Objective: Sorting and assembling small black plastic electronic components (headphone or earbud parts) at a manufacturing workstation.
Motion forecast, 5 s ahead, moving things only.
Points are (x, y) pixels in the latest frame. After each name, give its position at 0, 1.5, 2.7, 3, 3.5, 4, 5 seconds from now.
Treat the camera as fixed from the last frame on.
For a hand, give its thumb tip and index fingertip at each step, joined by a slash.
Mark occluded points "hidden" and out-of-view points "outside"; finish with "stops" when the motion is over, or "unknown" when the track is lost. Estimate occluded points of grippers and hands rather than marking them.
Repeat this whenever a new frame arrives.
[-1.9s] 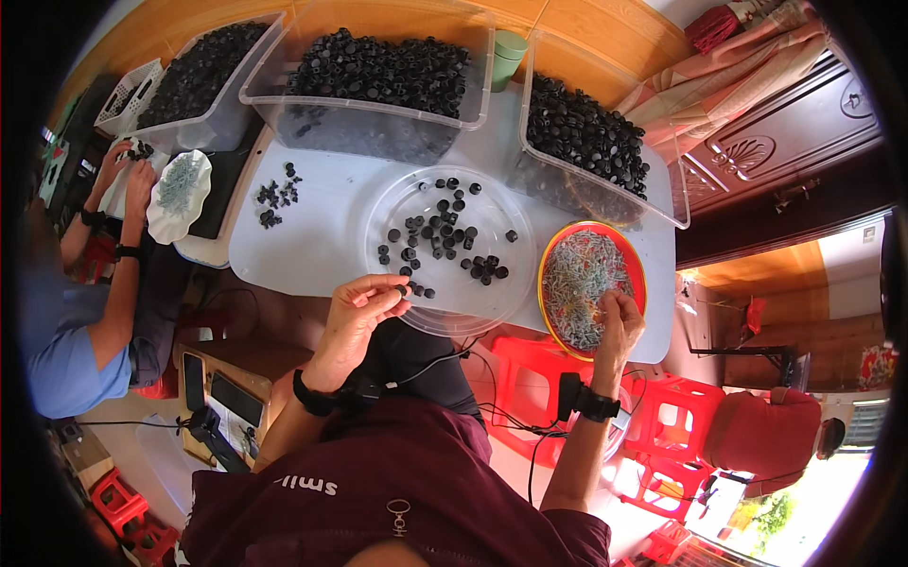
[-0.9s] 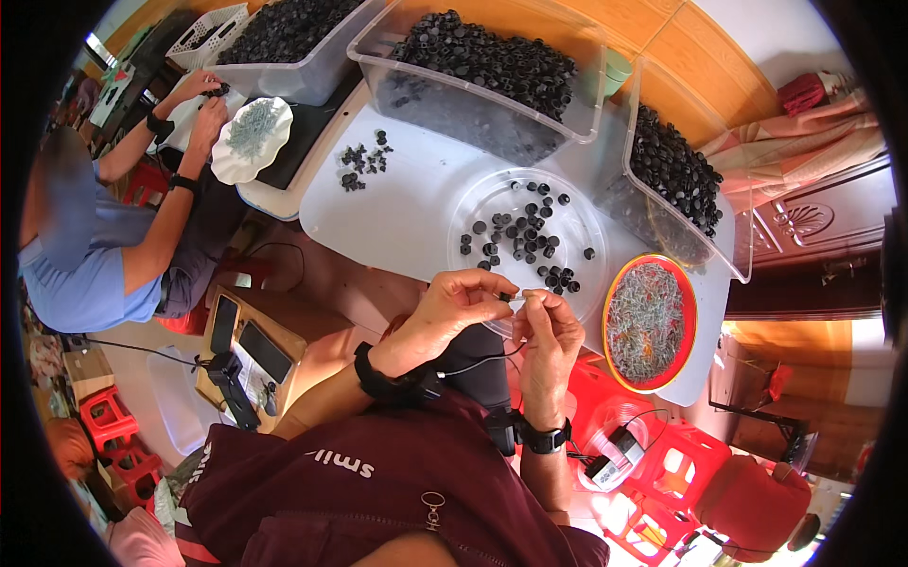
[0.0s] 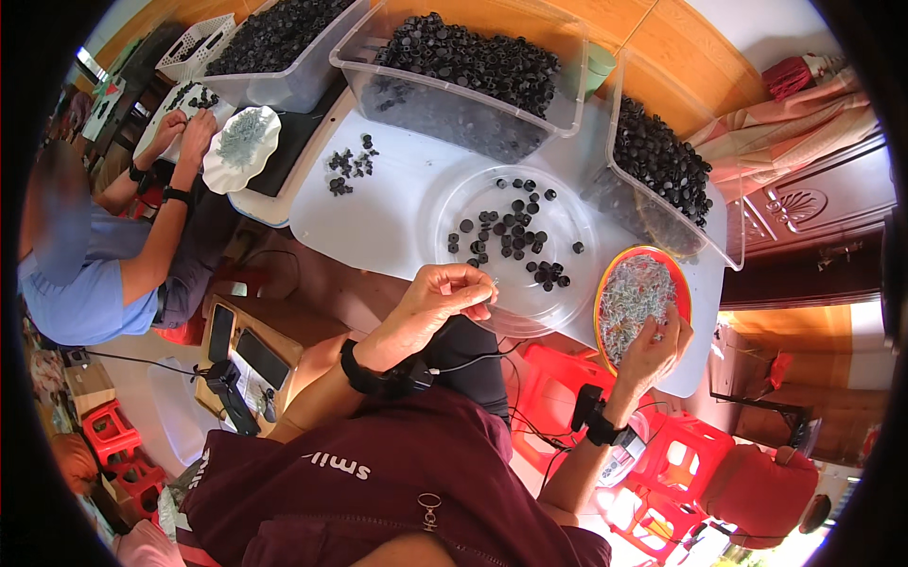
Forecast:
small black plastic insert: hidden (492, 305) (500, 314) (533, 315) hidden hidden hidden
left hand: (487, 288)/(492, 293) (481, 303)/(491, 294) (486, 308)/(494, 305) (462, 268)/(472, 250) (471, 264)/(476, 254) stops
right hand: (660, 315)/(672, 303) (500, 310)/(509, 306) (495, 322)/(508, 313) (526, 321)/(538, 317) (450, 350)/(458, 341) (420, 378)/(419, 369) (421, 362)/(422, 352)

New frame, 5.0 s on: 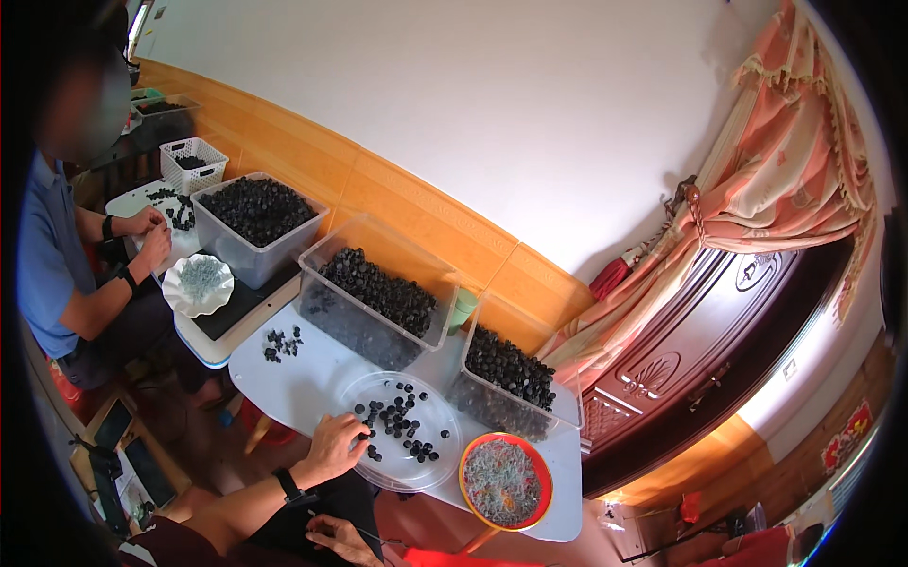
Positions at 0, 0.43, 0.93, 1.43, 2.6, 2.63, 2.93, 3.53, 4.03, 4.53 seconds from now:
small black plastic insert: hidden hidden hidden hidden hidden hidden hidden hidden (363, 524) (377, 507)
round black plastic cap: hidden hidden hidden hidden hidden hidden hidden (390, 418) (376, 449) (357, 488)
left hand: (365, 443)/(365, 435) (366, 443)/(365, 435) (367, 444)/(365, 436) (367, 445)/(366, 436) (369, 438)/(372, 431) (369, 437)/(373, 430) (381, 424)/(384, 418) (387, 422)/(391, 415) (393, 429)/(394, 424) (348, 486)/(360, 477)

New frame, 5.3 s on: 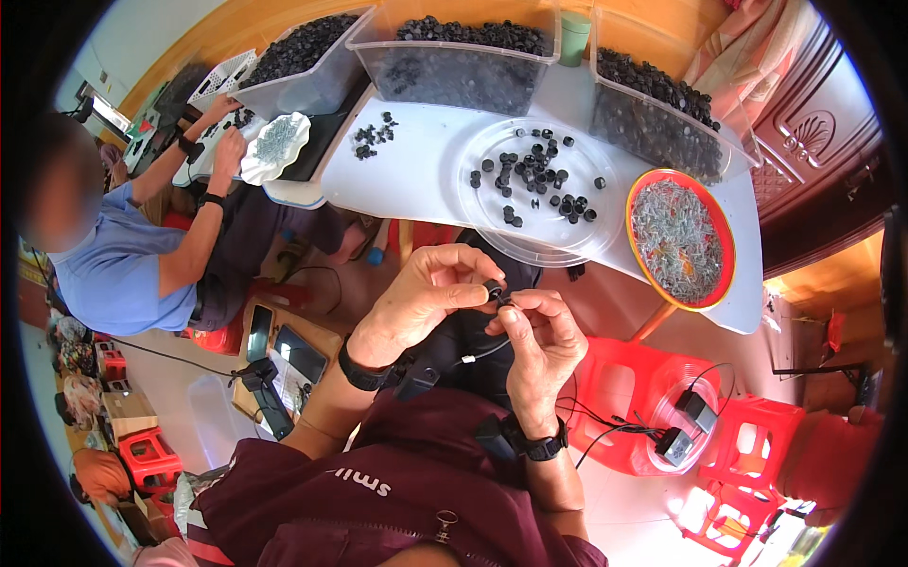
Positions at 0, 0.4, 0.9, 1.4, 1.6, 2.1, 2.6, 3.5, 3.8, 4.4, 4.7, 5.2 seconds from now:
small black plastic insert: (504, 299) (507, 303) (500, 313) (498, 308) (498, 307) (506, 324) (514, 325) (509, 326) (511, 325) (513, 324) (510, 322) (504, 317)
round black plastic cap: (492, 289) (502, 295) (500, 302) (498, 298) (499, 298) (506, 314) (512, 315) (507, 315) (510, 316) (511, 314) (511, 314) (505, 311)
left hand: (486, 291)/(496, 267) (489, 311)/(502, 282) (485, 308)/(496, 287) (482, 295)/(494, 279) (486, 296)/(497, 282) (495, 315)/(506, 299) (495, 320)/(513, 297) (492, 316)/(503, 300) (495, 322)/(507, 306) (497, 321)/(510, 304) (495, 320)/(511, 306) (492, 316)/(507, 303)
right hand: (502, 312)/(513, 297) (501, 313)/(515, 303) (489, 316)/(509, 316) (492, 315)/(509, 311) (493, 313)/(510, 309) (494, 326)/(516, 326) (503, 326)/(522, 327) (501, 330)/(517, 326) (503, 329)/(519, 325) (506, 327)/(521, 323) (507, 326)/(521, 321) (502, 322)/(519, 313)

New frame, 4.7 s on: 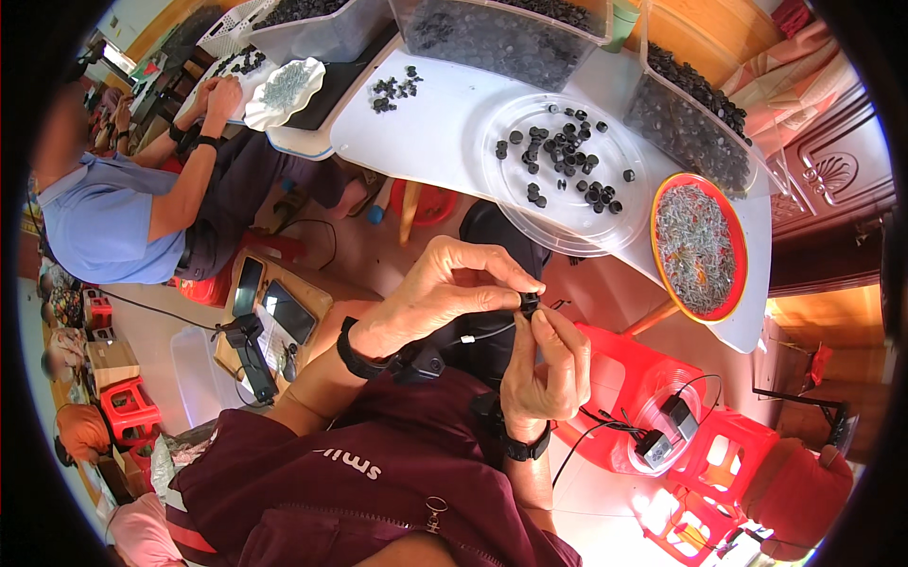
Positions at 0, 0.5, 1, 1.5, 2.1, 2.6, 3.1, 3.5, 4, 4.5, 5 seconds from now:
round black plastic cap: (529, 302) (523, 297) (514, 296) (525, 284) (517, 282) (524, 289) (523, 287) (523, 286) (525, 285) (536, 280) (616, 240)
left hand: (511, 306)/(531, 293) (508, 301)/(527, 290) (505, 295)/(521, 286) (512, 285)/(527, 276) (506, 284)/(518, 278) (514, 286)/(532, 281) (511, 278)/(532, 279) (511, 280)/(531, 278) (516, 280)/(531, 278) (518, 260)/(527, 262) (541, 297)/(536, 292)
right hand: (523, 313)/(541, 311) (517, 308)/(539, 303) (507, 304)/(526, 294) (519, 294)/(533, 287) (515, 293)/(527, 286) (519, 300)/(535, 294) (519, 293)/(534, 289) (516, 291)/(534, 288) (515, 292)/(534, 285) (520, 286)/(541, 270) (601, 238)/(620, 232)

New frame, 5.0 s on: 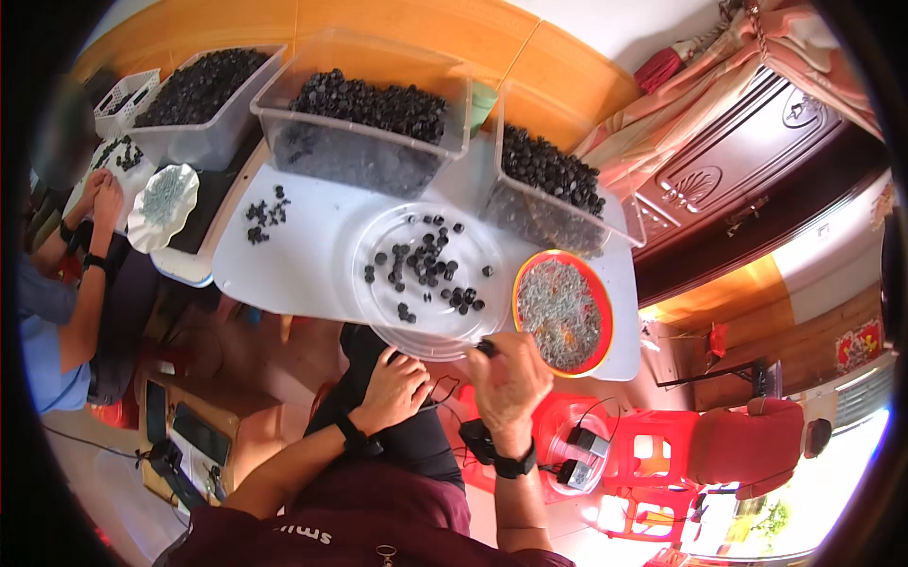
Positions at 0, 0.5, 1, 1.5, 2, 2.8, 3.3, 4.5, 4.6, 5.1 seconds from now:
small black plastic insert: hidden hidden (446, 293) (433, 312) (424, 343) (410, 395) (415, 392) (423, 392) (428, 389) (448, 388)
thin metal spring pin: hidden hidden hidden hidden hidden hidden (447, 382) (429, 394) hidden hidden
left hand: (429, 386)/(424, 383) (429, 379)/(423, 377) (430, 381)/(424, 379) (421, 395)/(424, 390) (421, 394)/(422, 383) (402, 390)/(405, 385) (401, 389)/(407, 383) (410, 391)/(415, 385) (415, 388)/(421, 380) (381, 271)/(389, 258)
right hand: (473, 347)/(489, 341) (638, 155)/(654, 156) (455, 301)/(455, 289) (433, 322)/(434, 308) (435, 397)/(430, 384) (523, 301)/(521, 290) (460, 378)/(459, 371) (417, 401)/(426, 383) (425, 397)/(433, 381) (447, 393)/(454, 385)

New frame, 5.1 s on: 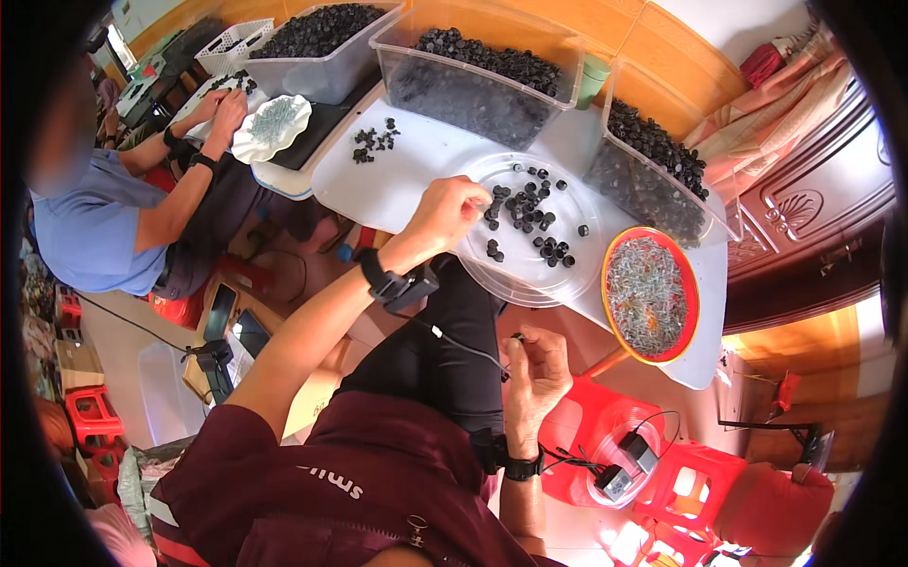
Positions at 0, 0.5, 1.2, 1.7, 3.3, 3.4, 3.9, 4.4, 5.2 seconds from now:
small black plastic insert: (516, 337) (499, 346) (504, 345) (496, 339) (466, 340) stops
round black plastic cap: hidden (490, 217) (487, 211) (484, 284) (462, 332) stops
left hand: (477, 212)/(487, 200) (487, 221)/(493, 213) (487, 219)/(499, 206) (473, 285)/(490, 275) (448, 333)/(461, 320) stops
right hand: (513, 343)/(523, 335) (496, 351)/(503, 341) (497, 348)/(506, 341) (489, 345)/(503, 336) (460, 349)/(477, 342) (456, 349)/(475, 345) (453, 347)/(469, 342) (453, 349)/(472, 346) (457, 351)/(474, 349)

